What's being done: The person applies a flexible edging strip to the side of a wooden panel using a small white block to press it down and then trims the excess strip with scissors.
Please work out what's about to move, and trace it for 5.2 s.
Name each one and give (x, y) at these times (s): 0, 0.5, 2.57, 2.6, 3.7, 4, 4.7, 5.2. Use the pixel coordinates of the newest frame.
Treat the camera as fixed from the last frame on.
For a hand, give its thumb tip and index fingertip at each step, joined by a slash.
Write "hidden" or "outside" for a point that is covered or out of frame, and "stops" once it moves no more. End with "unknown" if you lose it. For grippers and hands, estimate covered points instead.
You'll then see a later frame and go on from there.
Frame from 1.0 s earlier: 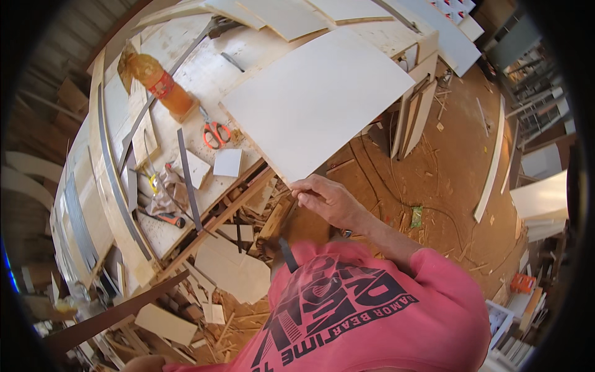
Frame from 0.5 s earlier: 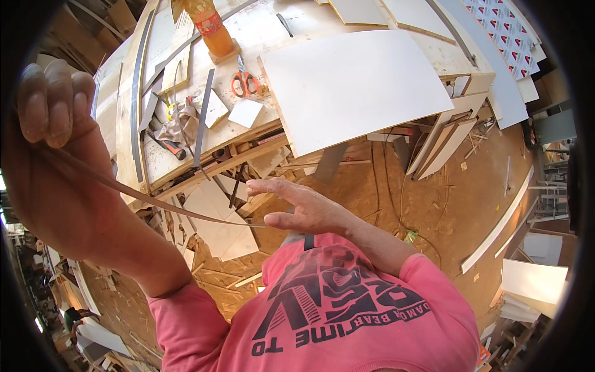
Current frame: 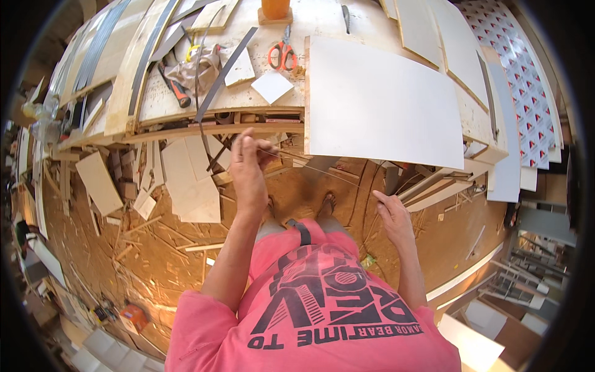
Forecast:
brown flexible edging strip: (324, 172) (363, 171) (366, 162) (366, 162) (367, 162) (366, 161) (378, 162) (391, 162)
left hand: (245, 139)/(253, 131) (307, 157)/(308, 156) (320, 152)/(309, 154) (320, 152)/(309, 154) (315, 150)/(305, 153) (317, 151)/(304, 153) (336, 157)/(333, 159) (349, 156)/(349, 163)
right hand: (380, 206)/(376, 194) (411, 186)/(406, 178) (419, 176)/(416, 174) (419, 176)/(416, 174) (416, 173)/(416, 173) (417, 171)/(416, 173) (413, 174)/(413, 173) (408, 174)/(410, 175)

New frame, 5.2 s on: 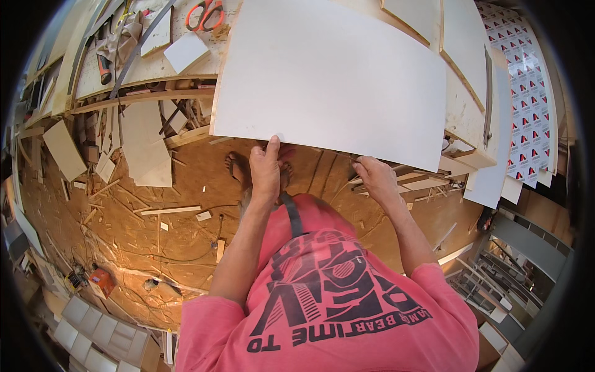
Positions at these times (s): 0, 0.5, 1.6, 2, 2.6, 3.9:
brown flexible edging strip: (327, 150) (320, 149) (362, 157) (355, 153) (328, 151) (316, 145)
small white square block: (186, 52) (186, 52) (186, 52) (186, 52) (186, 52) (178, 76)
left hand: (274, 135)/(277, 142) (274, 134)/(274, 148) (254, 133)/(262, 130) (250, 143)/(257, 138) (190, 87)/(177, 65) (182, 100)/(180, 70)
right hand: (357, 164)/(362, 165) (356, 165)/(362, 162) (397, 162)/(392, 160) (400, 161)/(391, 155) (408, 166)/(396, 154) (236, 157)/(237, 153)

